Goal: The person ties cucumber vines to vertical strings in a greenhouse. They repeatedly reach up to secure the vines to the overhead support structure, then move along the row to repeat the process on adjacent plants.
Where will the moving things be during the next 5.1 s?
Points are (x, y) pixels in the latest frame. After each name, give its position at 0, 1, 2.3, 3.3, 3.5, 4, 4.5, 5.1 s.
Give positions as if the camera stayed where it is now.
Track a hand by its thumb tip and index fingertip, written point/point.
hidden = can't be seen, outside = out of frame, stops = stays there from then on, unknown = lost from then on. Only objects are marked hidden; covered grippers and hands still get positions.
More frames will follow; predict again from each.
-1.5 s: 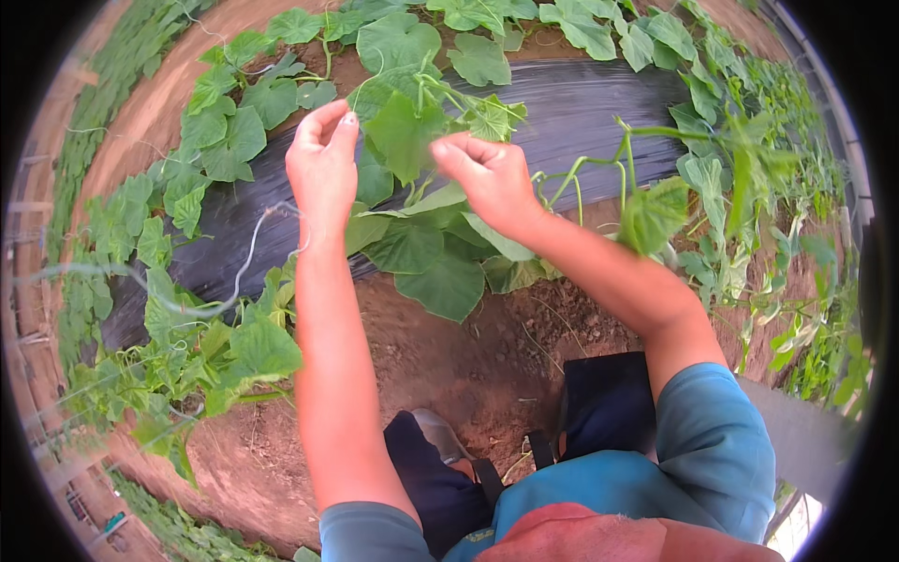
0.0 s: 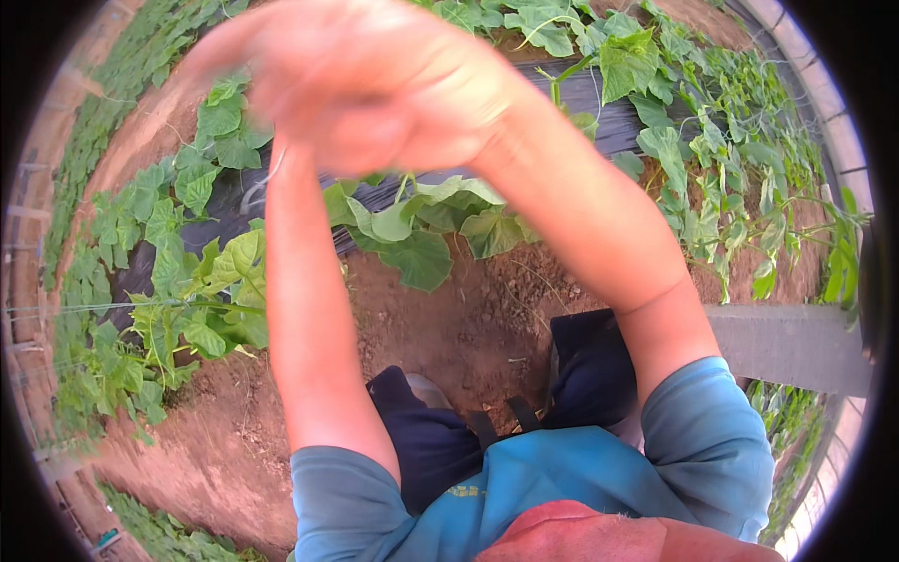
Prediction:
cucumber vine: (410, 214) (396, 168) (400, 169) (392, 154) (393, 151) (384, 161) (392, 148) (412, 147)
blue-green support string: (260, 190) outside outside outside outside outside outside outside
left hand: (366, 56)/(361, 44) (365, 64)/(356, 42) (375, 36)/(373, 25) (351, 48)/(343, 26) (341, 49)/(333, 34) (298, 61)/(288, 46) (350, 41)/(342, 28) (374, 20)/(359, 21)
right hand: (306, 32)/(230, 101) (376, 81)/(387, 72) (433, 34)/(444, 10) (370, 37)/(379, 17) (368, 19)/(373, 16) (362, 26)/(363, 24) (390, 8)/(381, 15) (385, 8)/(395, 10)

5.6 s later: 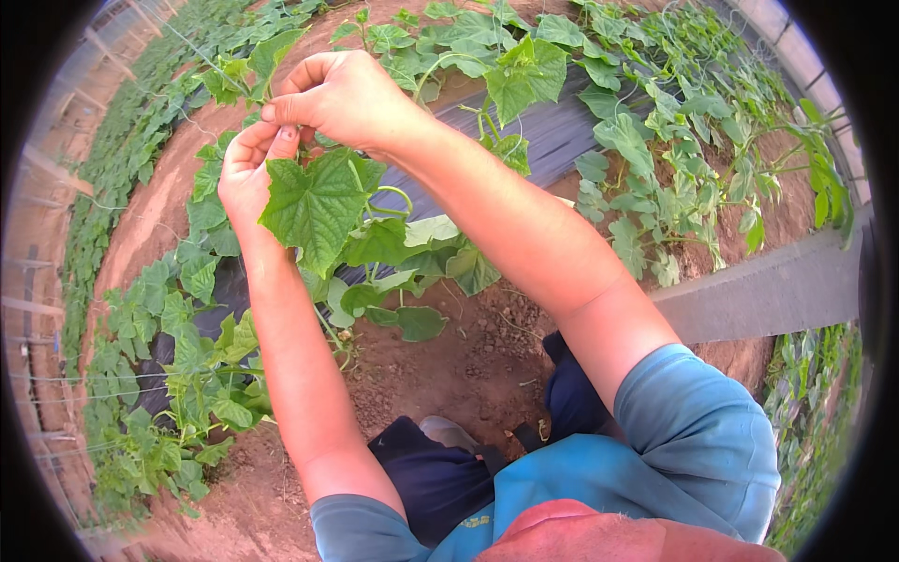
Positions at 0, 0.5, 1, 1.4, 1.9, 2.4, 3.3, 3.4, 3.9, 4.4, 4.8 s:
cucumber vine: (348, 214) (336, 223) (352, 224) (375, 163) stops
cucumber vine: hidden (636, 144) (636, 144) (636, 144) (636, 144) (639, 144) (627, 177) (627, 177) (628, 186) (624, 190) (600, 167)
blue-green support string: (194, 48) (174, 72) (184, 94) hidden hidden hidden hidden hidden hidden hidden hidden
left hand: (286, 123)/(275, 121) (267, 153)/(249, 134) (179, 160)/(170, 147) (499, 227)/(502, 178) (508, 216)/(509, 182) (540, 220)/(547, 192) (588, 171)/(582, 162) (594, 166)/(588, 159) (623, 179)/(620, 179) (617, 176)/(616, 183) (582, 136)/(586, 141)
right hand: (271, 113)/(287, 109) (275, 136)/(284, 126) (304, 188)/(312, 172) (567, 205)/(575, 211) (654, 160)/(659, 156) (658, 127)/(658, 134) (627, 208)/(634, 197) (626, 214)/(633, 201) (611, 226)/(616, 207) (599, 217)/(604, 198) (618, 206)/(624, 193)

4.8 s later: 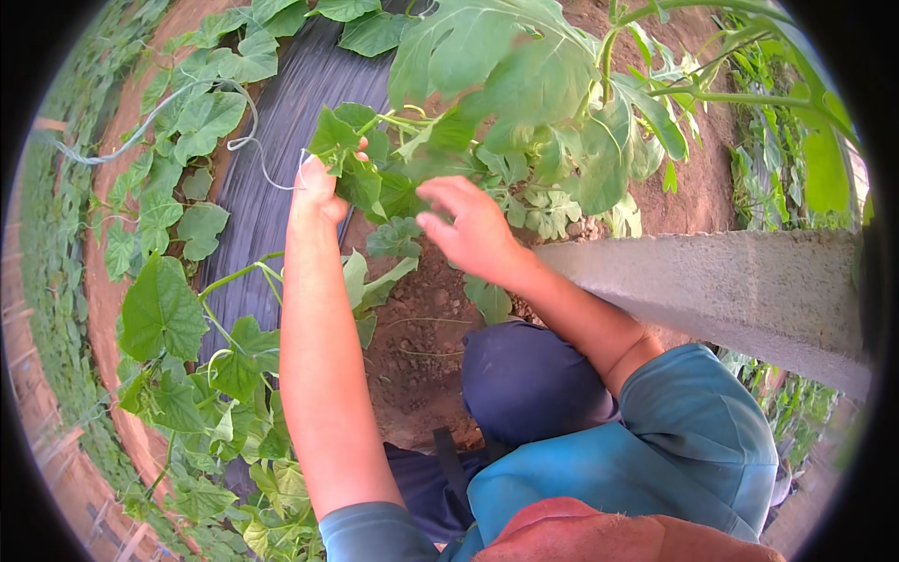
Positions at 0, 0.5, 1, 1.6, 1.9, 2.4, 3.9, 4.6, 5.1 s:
cucumber vine: (386, 155) (387, 160) (402, 138) (403, 136) (404, 140) (404, 142) (375, 125) (351, 171) (373, 154)
blue-green support string: (157, 110) (157, 110) (157, 110) (157, 110) (157, 110) (157, 110) (157, 110) (343, 42) (296, 71)
left hand: (340, 136)/(353, 132) (333, 137)/(345, 133) (346, 117)/(362, 113) (338, 111)/(360, 107) (344, 116)/(364, 109) (340, 117)/(360, 110) (328, 91)/(348, 80) (340, 105)/(331, 96) (358, 98)/(351, 84)
right hand: (425, 219)/(425, 189) (463, 186)/(477, 159) (423, 163)/(427, 161) (422, 111)/(433, 104) (420, 114)/(433, 105) (412, 111)/(429, 100) (420, 80)/(432, 76) (362, 108)/(339, 111) (335, 117)/(346, 119)

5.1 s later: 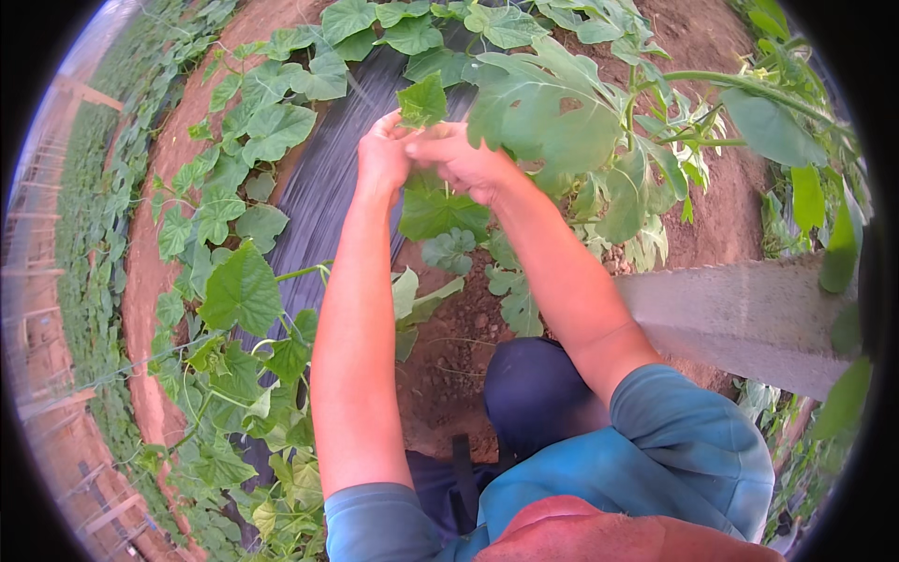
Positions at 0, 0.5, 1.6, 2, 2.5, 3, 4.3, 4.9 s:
cucumber vine: (435, 183) (438, 188) (439, 184) (438, 186) (437, 188) (437, 189) (453, 188) (453, 188)
blue-green support string: (368, 98) (377, 73) (364, 79) (357, 86) (355, 82) (358, 73) hidden hidden
left hand: (424, 131)/(418, 117) (414, 143)/(417, 131) (414, 133)/(412, 129) (405, 136)/(403, 131) (404, 146)/(408, 131) (407, 150)/(400, 134) (431, 361)/(420, 343) (398, 560)/(396, 539)
right hand: (407, 147)/(415, 150) (416, 138)/(431, 141) (414, 141)/(421, 141) (439, 141)/(446, 125) (416, 129)/(414, 123) (411, 129)/(403, 125) (496, 366)/(504, 344) (697, 544)/(702, 525)

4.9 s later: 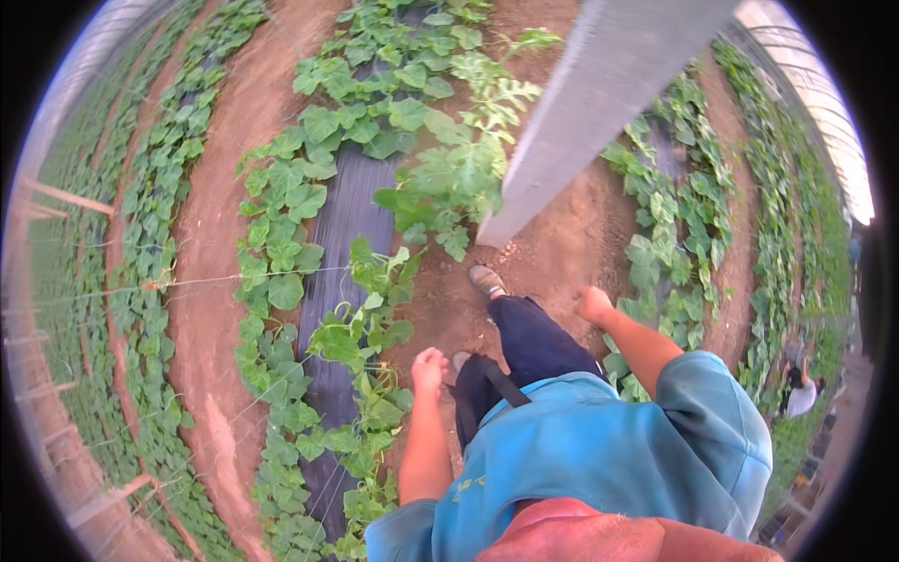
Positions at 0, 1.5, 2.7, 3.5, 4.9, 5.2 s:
cucumber vine: (386, 119) (386, 119) (386, 119) (386, 119) (393, 106) (399, 106)
left hand: (438, 352)/(434, 348) (615, 158)/(606, 158) (549, 79)/(540, 87) (490, 102)/(488, 109) (384, 118)/(377, 124) (380, 103)/(370, 107)
right hand: (575, 307)/(576, 301) (658, 269)/(658, 266) (597, 56)/(598, 56) (486, 39)/(480, 43) (371, 86)/(366, 92) (384, 78)/(378, 85)

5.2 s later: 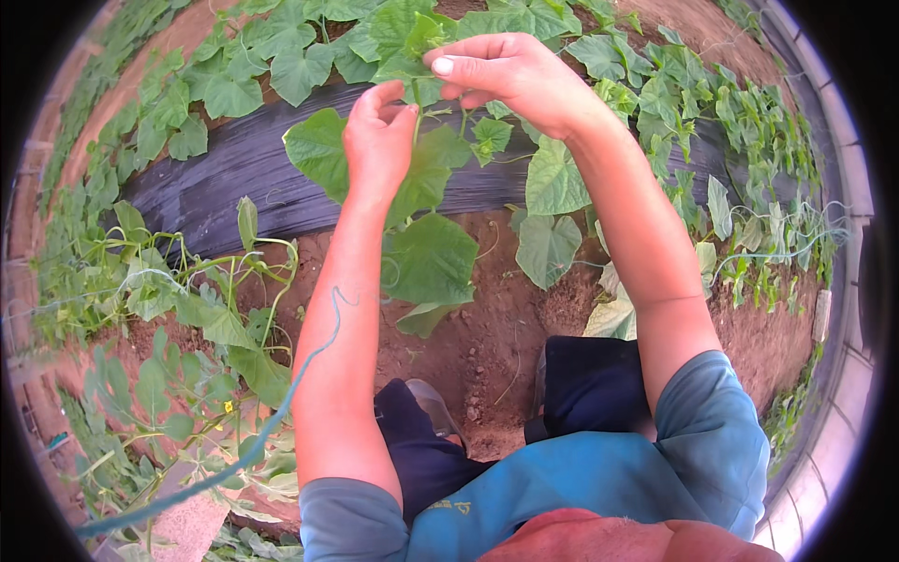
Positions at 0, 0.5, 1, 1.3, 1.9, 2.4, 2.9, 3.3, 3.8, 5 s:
cucumber vine: (419, 162) (412, 165) (380, 136) (361, 114) (391, 175) (391, 176) (387, 185) (389, 192) (396, 199) (401, 221)
blue-green support string: (260, 443) (260, 443) (260, 443) (302, 208) outside outside outside outside hidden hidden
left hand: (412, 107)/(396, 87) (414, 98)/(406, 85) (357, 116)/(355, 91) (339, 111)/(311, 70) (369, 110)/(356, 94) (349, 98)/(351, 87) (351, 100)/(355, 87) (350, 102)/(360, 94) (340, 87)/(359, 79) (377, 92)/(368, 72)
right hand: (434, 66)/(431, 68) (412, 86)/(408, 75) (278, 539)/(107, 328) (344, 249)/(308, 270) (394, 113)/(402, 118) (385, 113)/(386, 122) (416, 102)/(403, 82) (378, 88)/(372, 75) (379, 92)/(371, 96) (394, 86)/(397, 90)

